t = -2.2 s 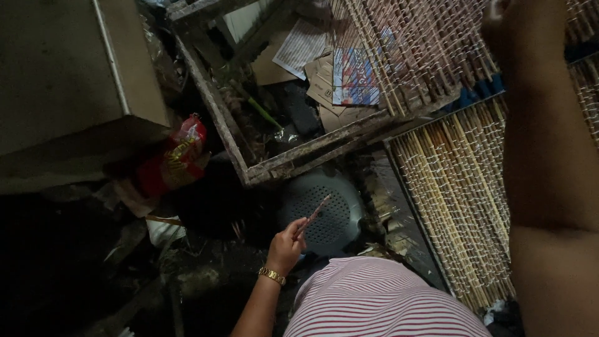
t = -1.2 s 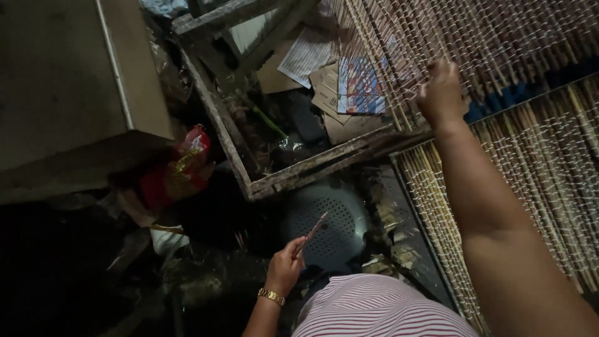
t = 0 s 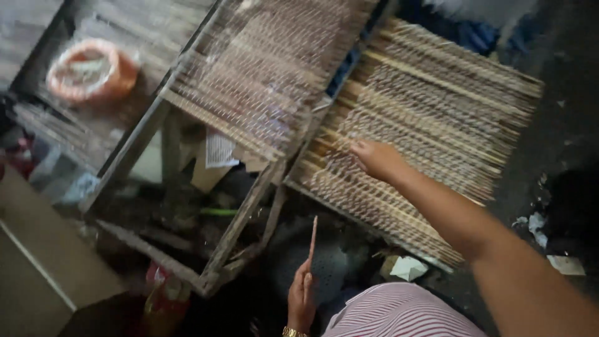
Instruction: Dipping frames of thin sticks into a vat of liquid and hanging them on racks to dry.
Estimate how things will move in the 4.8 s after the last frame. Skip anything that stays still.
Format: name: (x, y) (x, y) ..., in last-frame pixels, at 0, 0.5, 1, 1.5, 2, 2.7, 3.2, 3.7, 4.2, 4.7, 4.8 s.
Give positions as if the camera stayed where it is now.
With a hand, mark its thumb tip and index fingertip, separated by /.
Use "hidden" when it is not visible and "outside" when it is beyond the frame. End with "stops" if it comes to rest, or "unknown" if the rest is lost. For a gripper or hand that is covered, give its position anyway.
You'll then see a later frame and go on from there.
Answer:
thin wooden stick with pink wax-coated tip: (312, 246) (517, 263) outside (598, 243) (580, 117) outside (597, 85) outside outside stops
left hand: (309, 276)/(310, 262) (495, 298)/(508, 273) outside (582, 261)/(567, 264) (590, 143)/(580, 137) outside outside outside outside stops
right hand: (359, 163)/(353, 153) (565, 292)/(567, 281) outside outside outside outside outside outside outside outside outside

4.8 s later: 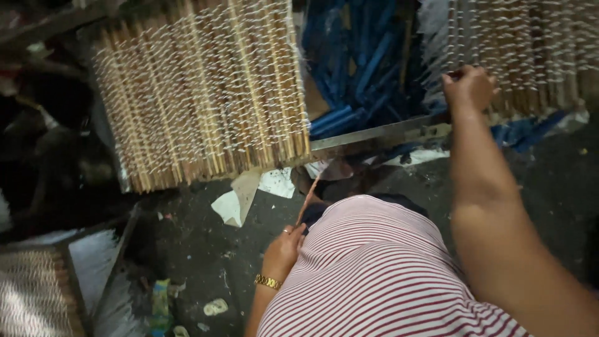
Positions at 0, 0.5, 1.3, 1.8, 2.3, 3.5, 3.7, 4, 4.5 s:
thin wooden stick with pink wax-coated tip: (308, 199) (300, 168) (490, 166) outside outside outside outside outside outside
bunch of three rods with hanging wicks: (461, 26) (478, 34) (500, 234) outside outside outside outside outside outside
left hand: (303, 238)/(304, 226) (288, 208)/(293, 195) (415, 177)/(455, 167) outside outside outside outside outside outside
right hand: (443, 76)/(454, 78) (470, 87)/(478, 87) outside outside outside outside unknown

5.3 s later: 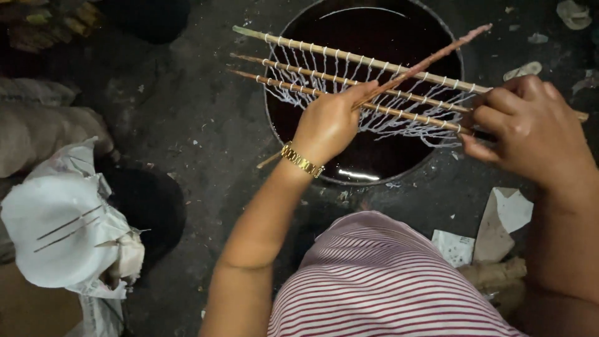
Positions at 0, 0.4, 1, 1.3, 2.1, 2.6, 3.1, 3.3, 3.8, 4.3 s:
thin wooden stick with pink wax-coated tip: (376, 93) (399, 84) (241, 202) (252, 252) (268, 258) (272, 270) (268, 270) (275, 275) (279, 271) (270, 251)
bunch of three rods with hanging wicks: (370, 87) (373, 66) (348, 71) (328, 110) (348, 78) (348, 83) (347, 80) (353, 80) (357, 83) (365, 86)
left hand: (351, 110)/(373, 81) (367, 106)/(386, 69) (244, 220)/(250, 213) (260, 270)/(263, 264) (274, 277)/(277, 272) (277, 288)/(283, 286) (268, 282)/(282, 291) (279, 291)/(281, 291) (278, 290)/(283, 289) (268, 268)/(274, 269)
right hand: (469, 132)/(475, 122) (465, 117)/(471, 101) (401, 105)/(410, 98) (368, 151)/(375, 145) (389, 118)/(397, 109) (386, 121)/(391, 116) (388, 121)/(389, 116) (388, 121)/(390, 116) (389, 122)/(392, 118) (392, 123)/(394, 117)

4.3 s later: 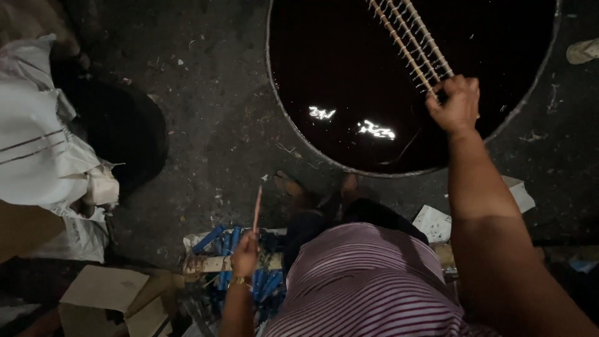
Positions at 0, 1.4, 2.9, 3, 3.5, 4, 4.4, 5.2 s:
thin wooden stick with pink wax-coated tip: (256, 215) (389, 89) (378, 140) (384, 137) (415, 112) (364, 146) (399, 165) (382, 138)
bunch of three rods with hanging wicks: (411, 37) outside outside outside outside outside outside outside
left hand: (252, 235)/(258, 233) (368, 116)/(372, 101) (352, 154)/(361, 146) (359, 163)/(368, 144) (396, 130)/(405, 107) (353, 155)/(351, 158) (371, 182)/(384, 157) (366, 151)/(369, 136)
right hand: (430, 96)/(435, 90) outside outside outside outside outside outside outside

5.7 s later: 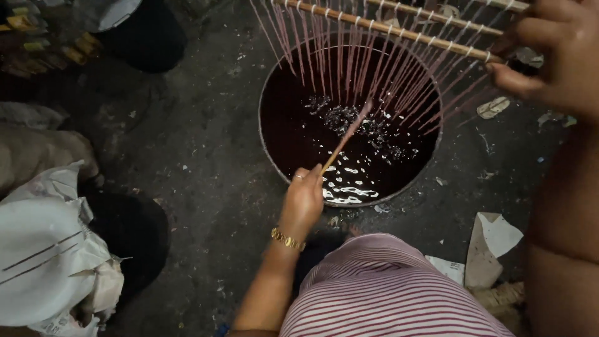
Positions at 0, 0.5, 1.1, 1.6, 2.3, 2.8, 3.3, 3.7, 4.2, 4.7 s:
thin wooden stick with pink wax-coated tip: (332, 157) (326, 135) (306, 184) (351, 169) (367, 147) (357, 164) (300, 176) (273, 150) (278, 149) (301, 160)
bunch of three rods with hanging wicks: (402, 14) (382, 26) (369, 26) (363, 21) (348, 6) (373, 12) (398, 36) (384, 38) (343, 47) (350, 48)
left hand: (320, 179)/(320, 164) (315, 156)/(315, 142) (293, 190)/(294, 196) (334, 184)/(343, 165) (353, 162)/(357, 144) (342, 176)/(347, 168) (288, 183)/(292, 186) (260, 171)/(263, 158) (269, 167)/(271, 151) (295, 167)/(298, 165)
right hand: (489, 65)/(500, 52) (464, 90)/(474, 76) (447, 94)/(464, 83) (432, 90)/(443, 77) (414, 86)/(424, 72) (424, 74)/(435, 61) (447, 88)/(456, 71) (449, 107)/(471, 91) (448, 122)/(453, 103) (454, 117)/(464, 103)

